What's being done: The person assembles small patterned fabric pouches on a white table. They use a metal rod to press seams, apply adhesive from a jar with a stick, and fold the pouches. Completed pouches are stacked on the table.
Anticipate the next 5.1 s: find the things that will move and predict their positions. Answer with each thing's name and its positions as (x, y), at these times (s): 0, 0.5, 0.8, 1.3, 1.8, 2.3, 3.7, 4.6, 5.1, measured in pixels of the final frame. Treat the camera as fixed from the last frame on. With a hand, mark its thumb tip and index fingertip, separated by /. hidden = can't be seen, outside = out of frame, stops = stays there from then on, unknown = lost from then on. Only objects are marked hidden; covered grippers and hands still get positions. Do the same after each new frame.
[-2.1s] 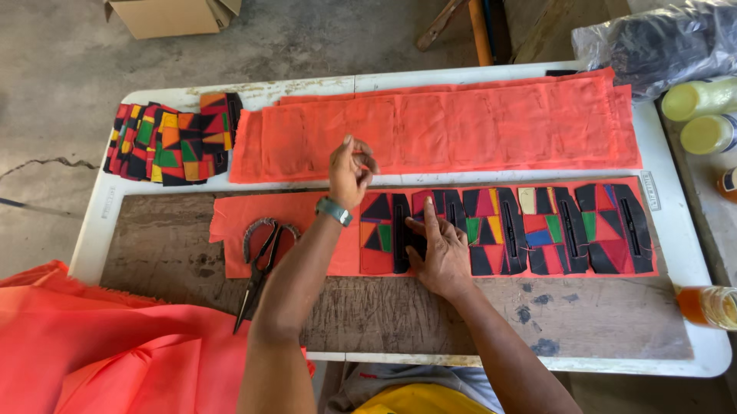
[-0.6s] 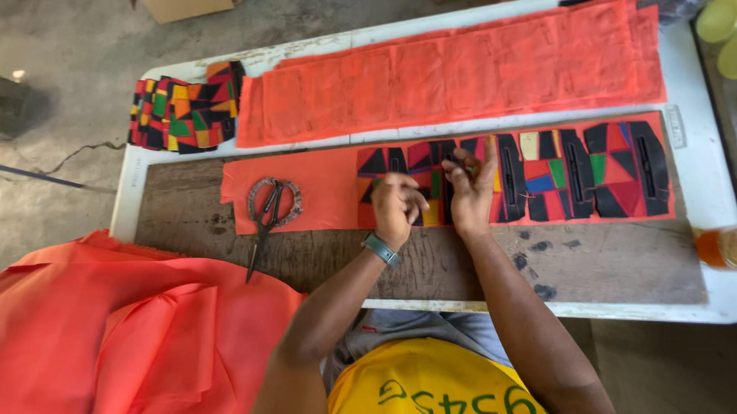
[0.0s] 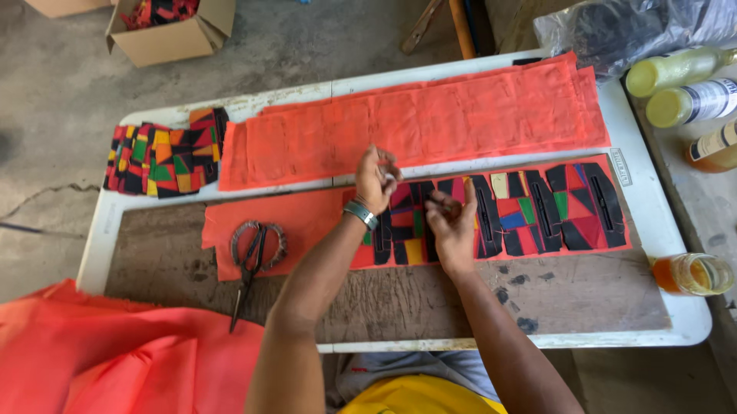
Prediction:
black scissors with wrapped handles: (250, 269) (250, 269) (250, 269) (250, 269) (242, 271) (309, 204) (313, 184) stops
stack of patchwork pouch panels: (187, 155) (187, 155) (187, 155) (187, 155) (187, 155) (187, 155) (212, 149) (539, 175) (550, 158)
left hand: (369, 146)/(392, 159) (330, 152)/(352, 162) (315, 193)/(341, 197) (317, 243)/(296, 221) (253, 275)/(244, 260) (312, 212)/(310, 207) (226, 160)/(209, 171) (503, 155)/(525, 124) (504, 149)/(494, 133)
right hand: (433, 210)/(470, 180) (397, 242)/(417, 188) (397, 238)/(414, 186) (461, 276)/(477, 243) (457, 301)/(458, 262) (279, 391)/(227, 361) (387, 253)/(384, 213) (528, 194)/(662, 144) (561, 264)/(592, 234)

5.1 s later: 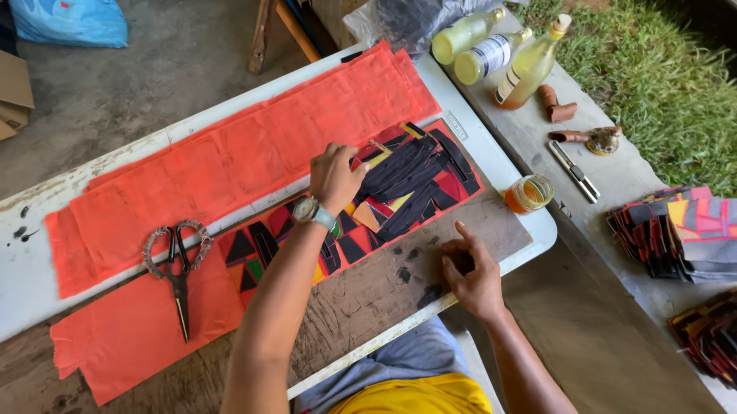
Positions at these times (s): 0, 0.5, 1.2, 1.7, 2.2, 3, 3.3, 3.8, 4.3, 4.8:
patchwork pouch panel with zipper: (382, 151) (391, 142) (462, 237) (451, 238) (448, 240) (450, 243) (449, 242) (456, 245) (461, 246) (462, 244)
left hand: (366, 168)/(352, 155) (384, 154)/(376, 146) (472, 264)/(475, 242) (447, 248)/(452, 223) (451, 270)/(467, 261) (449, 270)/(459, 228) (449, 262)/(461, 224) (450, 253)/(439, 223) (451, 251)/(463, 229) (448, 255)/(465, 226)
right hand: (448, 261)/(461, 226) (471, 262)/(501, 226) (504, 276)/(541, 252) (472, 275)/(488, 237) (511, 296)/(521, 261) (480, 299)/(475, 250) (492, 311)/(484, 272) (552, 211)/(530, 185) (569, 240)/(551, 212) (512, 298)/(503, 243)

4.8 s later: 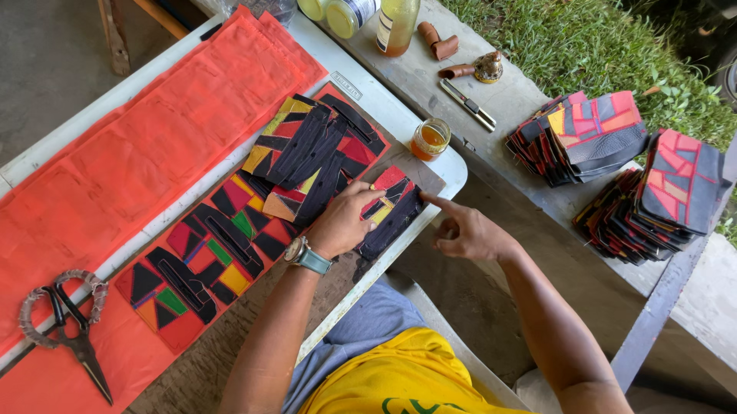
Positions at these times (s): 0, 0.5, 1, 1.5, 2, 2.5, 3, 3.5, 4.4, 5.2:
patchwork pouch panel with zipper: (386, 209) (391, 200) (391, 200) (392, 202) (392, 203) (395, 205) (395, 206) (373, 203) (385, 190) (382, 187)
left hand: (376, 224)/(383, 190) (378, 217)/(384, 187) (378, 219)/(384, 186) (377, 219)/(386, 187) (379, 221)/(387, 188) (383, 224)/(389, 190) (382, 223)/(388, 190) (366, 234)/(356, 198) (392, 223)/(397, 201) (391, 213)/(397, 196)
right hand: (444, 247)/(424, 196) (467, 176)/(455, 144) (465, 149)/(435, 119) (448, 257)/(432, 188) (428, 282)/(411, 211) (414, 289)/(396, 232) (417, 278)/(388, 247) (442, 160)/(442, 139) (441, 245)/(429, 194) (440, 253)/(414, 219)

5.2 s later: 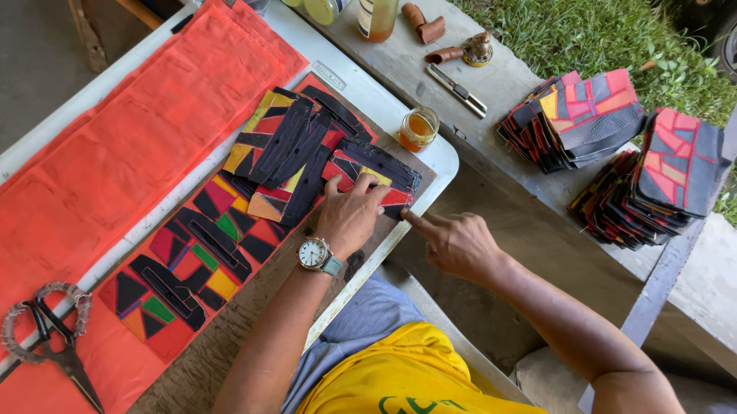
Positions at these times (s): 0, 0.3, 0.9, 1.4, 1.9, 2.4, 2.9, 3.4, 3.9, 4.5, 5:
patchwork pouch panel with zipper: (372, 179) (374, 175) (384, 201) (384, 201) (387, 200) (387, 200) (385, 198) (389, 196) (391, 191) (375, 182) (376, 187)
left hand: (382, 205)/(388, 188) (390, 205)/(389, 192) (388, 219)/(384, 187) (372, 220)/(382, 187) (376, 220)/(384, 187) (373, 218)/(383, 186) (375, 218)/(383, 186) (376, 216)/(384, 182) (374, 202)/(368, 170) (379, 196)/(369, 175) (375, 193)/(362, 182)
right hand: (433, 245)/(406, 211) (431, 226)/(419, 205) (450, 151)/(422, 126) (446, 249)/(429, 179) (427, 272)/(403, 210) (437, 151)/(431, 133) (438, 239)/(431, 172) (416, 281)/(395, 226) (406, 262)/(387, 239) (443, 144)/(418, 123) (434, 252)/(417, 193)

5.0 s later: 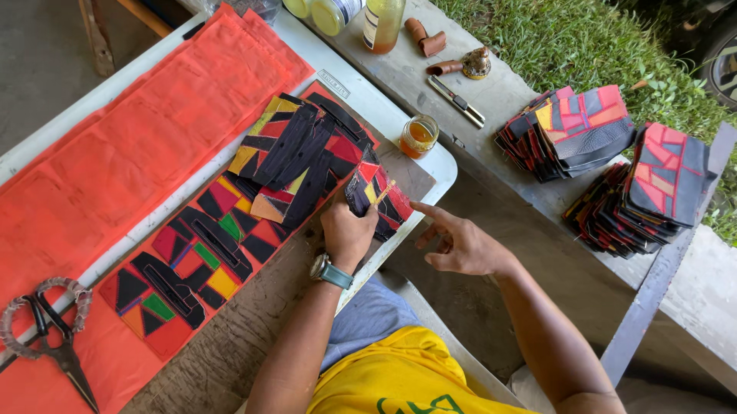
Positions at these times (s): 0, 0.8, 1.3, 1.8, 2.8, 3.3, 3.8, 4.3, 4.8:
black scissors with wrapped handles: (59, 344) (59, 344) (59, 344) (59, 344) (59, 344) (92, 362) (173, 302) (242, 251) (242, 251)
patchwork pouch panel with zipper: (377, 194) (376, 196) (369, 196) (372, 196) (266, 251) (340, 195) (226, 257) (108, 379) (117, 370)
left hand: (375, 201)/(363, 190) (374, 204)/(360, 198) (370, 205)/(353, 193) (372, 205)/(355, 191) (208, 317)/(140, 329) (113, 384)/(80, 385) (205, 310)/(164, 284) (76, 392)/(38, 388) (94, 372)/(66, 374)
right hand: (433, 257)/(416, 200) (422, 252)/(408, 220) (425, 159)/(425, 141) (425, 254)/(413, 210) (293, 269)/(307, 204) (359, 223)/(380, 171) (260, 260)/(263, 201) (229, 317)/(200, 249) (222, 314)/(192, 253)

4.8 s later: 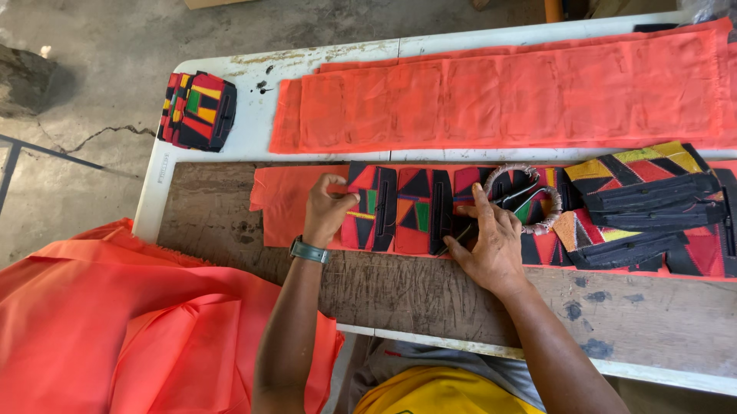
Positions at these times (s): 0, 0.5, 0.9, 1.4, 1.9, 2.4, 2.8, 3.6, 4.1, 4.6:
left hand: (355, 196)/(343, 182) (343, 223)/(323, 197) (390, 202)/(394, 199) (386, 190)/(402, 193) (393, 121)/(414, 137) (339, 113)/(358, 122) (333, 144)/(354, 152) (352, 211)/(379, 213) (390, 192)/(413, 201) (407, 125)/(421, 151)
right hand: (450, 242)/(481, 184) (449, 241)/(475, 187) (462, 353)/(435, 309) (473, 171)/(500, 70) (397, 251)/(415, 195) (393, 241)/(414, 182) (396, 242)/(414, 186) (449, 201)/(474, 173) (465, 194)/(484, 171) (465, 188)/(482, 166)

